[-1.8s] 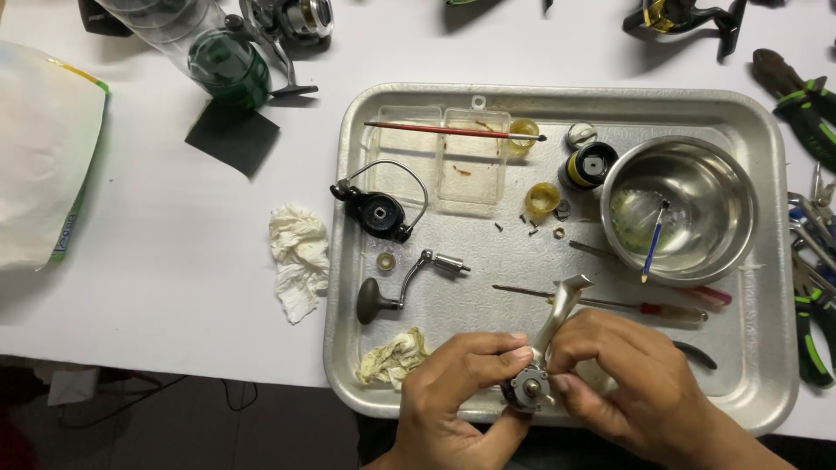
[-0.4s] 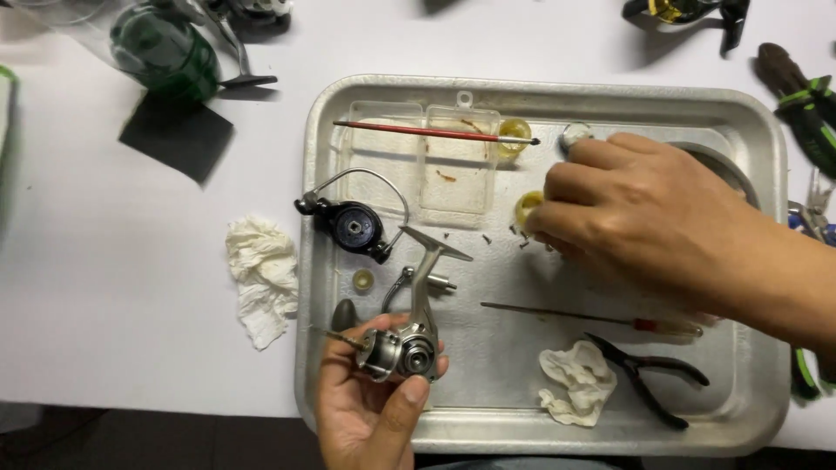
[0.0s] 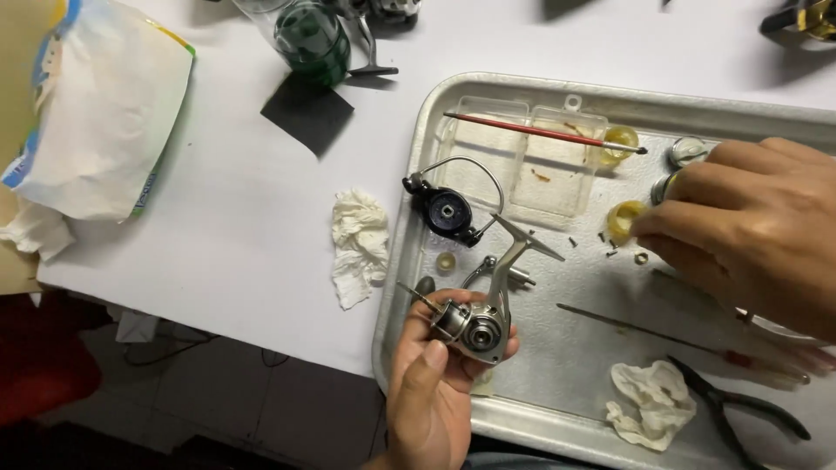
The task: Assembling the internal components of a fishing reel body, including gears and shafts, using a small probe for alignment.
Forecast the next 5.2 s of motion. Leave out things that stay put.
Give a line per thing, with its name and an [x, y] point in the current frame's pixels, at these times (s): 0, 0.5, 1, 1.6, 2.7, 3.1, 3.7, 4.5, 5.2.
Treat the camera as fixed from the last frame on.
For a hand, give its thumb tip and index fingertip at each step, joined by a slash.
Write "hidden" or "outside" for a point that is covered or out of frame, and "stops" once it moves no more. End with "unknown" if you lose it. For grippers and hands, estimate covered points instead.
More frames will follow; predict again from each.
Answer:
silver fishing reel body: [481, 324] [484, 324] [483, 327] [484, 328] [530, 365] [545, 384] [547, 393] [554, 386] [501, 332]
small dark screw: [610, 253] [610, 253] [610, 253] [610, 253] [558, 371] [554, 373] [554, 379] hidden hidden
left hand: [442, 347]/[463, 302] [446, 343]/[464, 302] [456, 354]/[456, 304] [457, 356]/[455, 307] [505, 398]/[512, 338] [533, 424]/[532, 362] [546, 430]/[542, 367] [531, 420]/[536, 357] [465, 351]/[482, 306]
right hand: [637, 236]/[638, 229] [673, 225]/[681, 216] [672, 220]/[680, 223] [650, 232]/[654, 235] [565, 378]/[563, 374] [562, 382]/[550, 372] [565, 387]/[557, 384] [633, 374]/[605, 365] [783, 387]/[782, 363]

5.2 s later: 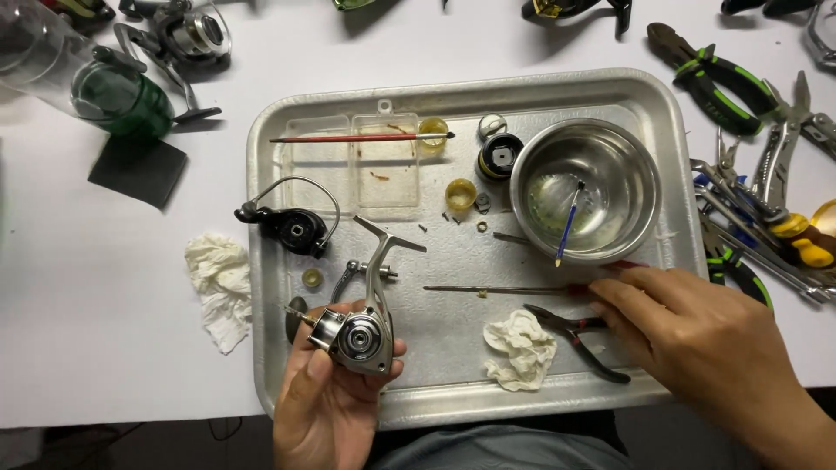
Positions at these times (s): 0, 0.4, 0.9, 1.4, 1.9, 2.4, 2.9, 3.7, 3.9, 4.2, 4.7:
silver fishing reel body: [361, 330] [386, 343] [402, 349] [409, 362] [410, 369] [414, 370] [423, 373] [430, 373] stops
red-handled screwdriver: [607, 264] [614, 270] [618, 276] [659, 336] [581, 353] [584, 358] [582, 365] [583, 377] stops
left hand: [323, 358]/[343, 311] [352, 378]/[361, 327] [390, 392]/[383, 338] [399, 403]/[406, 350] [411, 406]/[417, 357] [420, 405]/[424, 357] [439, 402]/[435, 359] [448, 401]/[442, 356] stops
right hand: [603, 304]/[597, 284] [625, 277]/[631, 265] [655, 286]/[644, 266] [713, 347]/[689, 317] [648, 359]/[624, 331] [646, 369]/[624, 340] [625, 385]/[608, 333] [604, 378]/[612, 361] [600, 381]/[612, 362] [599, 380]/[615, 364] [596, 381]/[608, 360]

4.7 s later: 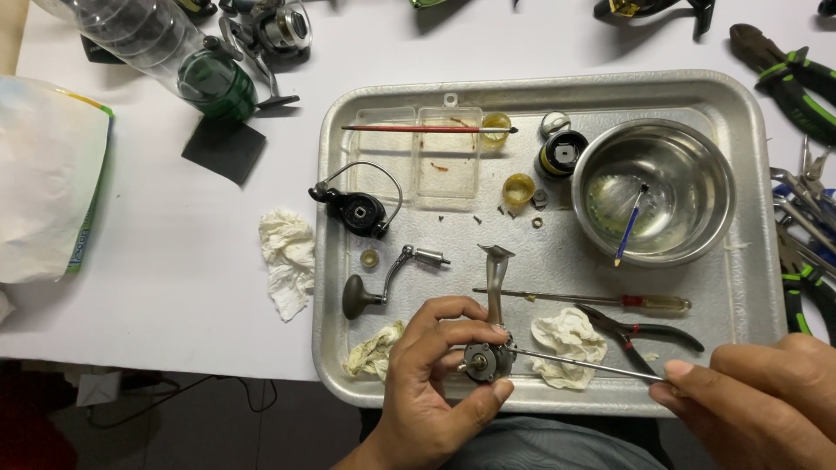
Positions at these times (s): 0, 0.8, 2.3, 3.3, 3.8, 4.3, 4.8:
red-handled screwdriver: [647, 377] [643, 375] [627, 382] [631, 378] [633, 376] [622, 377] [619, 374]
left hand: [506, 382]/[502, 338] [509, 381]/[502, 337] [503, 388]/[467, 356] [501, 383]/[469, 349] [501, 381]/[470, 350] [494, 375]/[465, 343] [494, 379]/[462, 346]
right hand: [657, 383]/[674, 360] [649, 395]/[664, 348] [649, 394]/[642, 372] [638, 394]/[643, 360] [636, 386]/[647, 360] [632, 394]/[640, 368] [639, 387]/[635, 363]

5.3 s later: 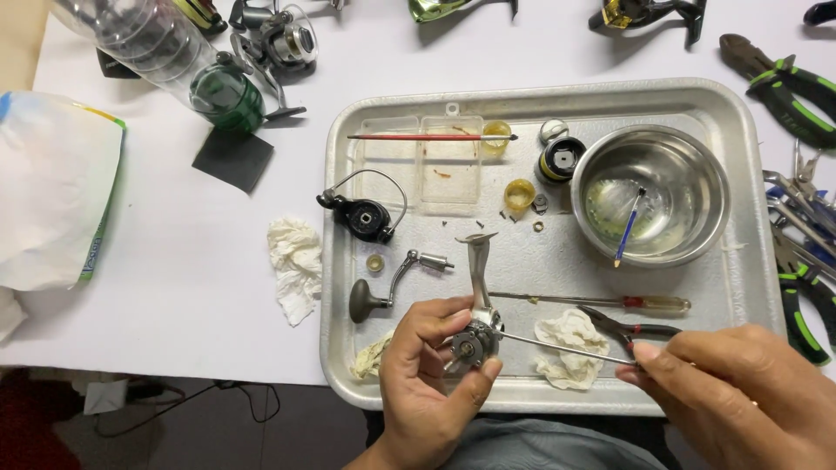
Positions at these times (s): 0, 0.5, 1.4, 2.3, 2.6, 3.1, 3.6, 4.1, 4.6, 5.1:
silver fishing reel body: [478, 333] [472, 306] [464, 251] [472, 269] [480, 275] [480, 282] [485, 289] [486, 289] [487, 295] [492, 296]
red-handled screwdriver: [619, 362] [611, 331] [593, 295] [596, 308] [594, 311] [595, 316] [585, 313] [584, 326] [567, 331] [572, 332]
left hand: [495, 364]/[469, 322] [487, 338]/[466, 295] [476, 284]/[458, 262] [479, 302]/[470, 263] [486, 310]/[479, 271] [485, 315]/[479, 275] [490, 322]/[482, 284] [491, 320]/[486, 282] [493, 329]/[486, 293] [499, 331]/[488, 296]
right hand: [623, 361]/[636, 343] [629, 344]/[645, 323] [591, 309]/[612, 283] [609, 336]/[613, 310] [608, 331]/[610, 318] [605, 336]/[609, 316] [604, 336]/[592, 310] [597, 347]/[593, 338] [592, 362]/[573, 332] [598, 357]/[578, 332]

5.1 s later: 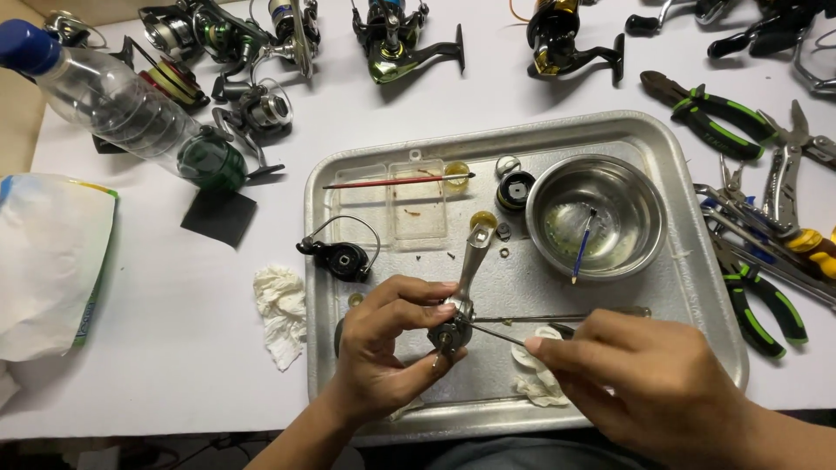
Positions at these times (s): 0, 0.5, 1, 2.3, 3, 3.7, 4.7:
silver fishing reel body: [453, 320] [402, 267] [361, 296] [411, 315] [422, 316] [422, 309] [440, 260]
red-handled screwdriver: [530, 346] [536, 281] [496, 238] [508, 298] [510, 296] [508, 300] [602, 285]
left hand: [464, 352]/[449, 320] [403, 298]/[389, 265] [346, 324]/[343, 287] [395, 345]/[396, 299] [418, 347]/[406, 301] [418, 340]/[408, 295] [416, 261]/[416, 243]
right hand: [557, 367]/[534, 345] [559, 303]/[528, 286] [501, 251]/[506, 241] [460, 332]/[466, 336] [459, 323]/[467, 332] [460, 321]/[469, 324] [599, 303]/[556, 296]

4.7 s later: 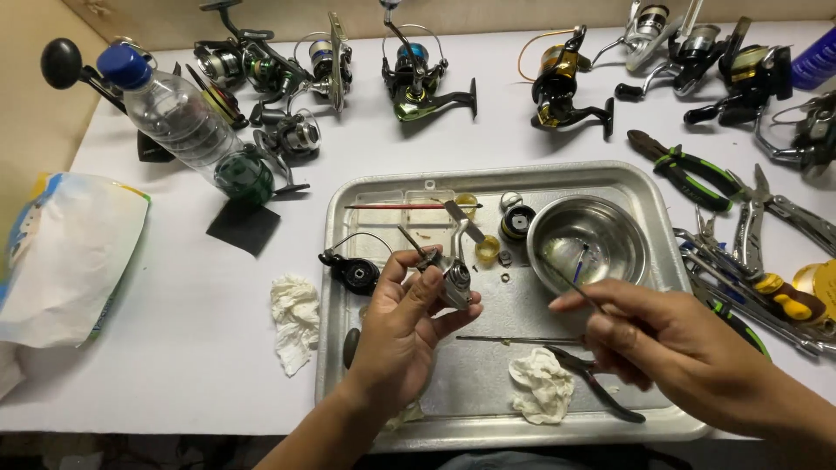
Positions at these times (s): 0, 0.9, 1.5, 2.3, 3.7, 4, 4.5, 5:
silver fishing reel body: [453, 275] [458, 286] [459, 291] [461, 290] [460, 289] [459, 288] [456, 282] [458, 280]
red-handled screwdriver: [594, 305] [572, 313] [559, 315] [564, 313] [566, 313] [568, 310] [564, 299] [566, 301]
left hand: [433, 274]/[432, 260] [439, 277]/[446, 265] [441, 282]/[444, 268] [456, 290]/[450, 274] stops
right hand: [592, 321]/[554, 315] [601, 314]/[582, 300] [583, 314]/[561, 302] [579, 330]/[577, 301] [577, 332]/[592, 312] [575, 330]/[593, 309] [575, 312]/[582, 294] [571, 315]/[588, 306]

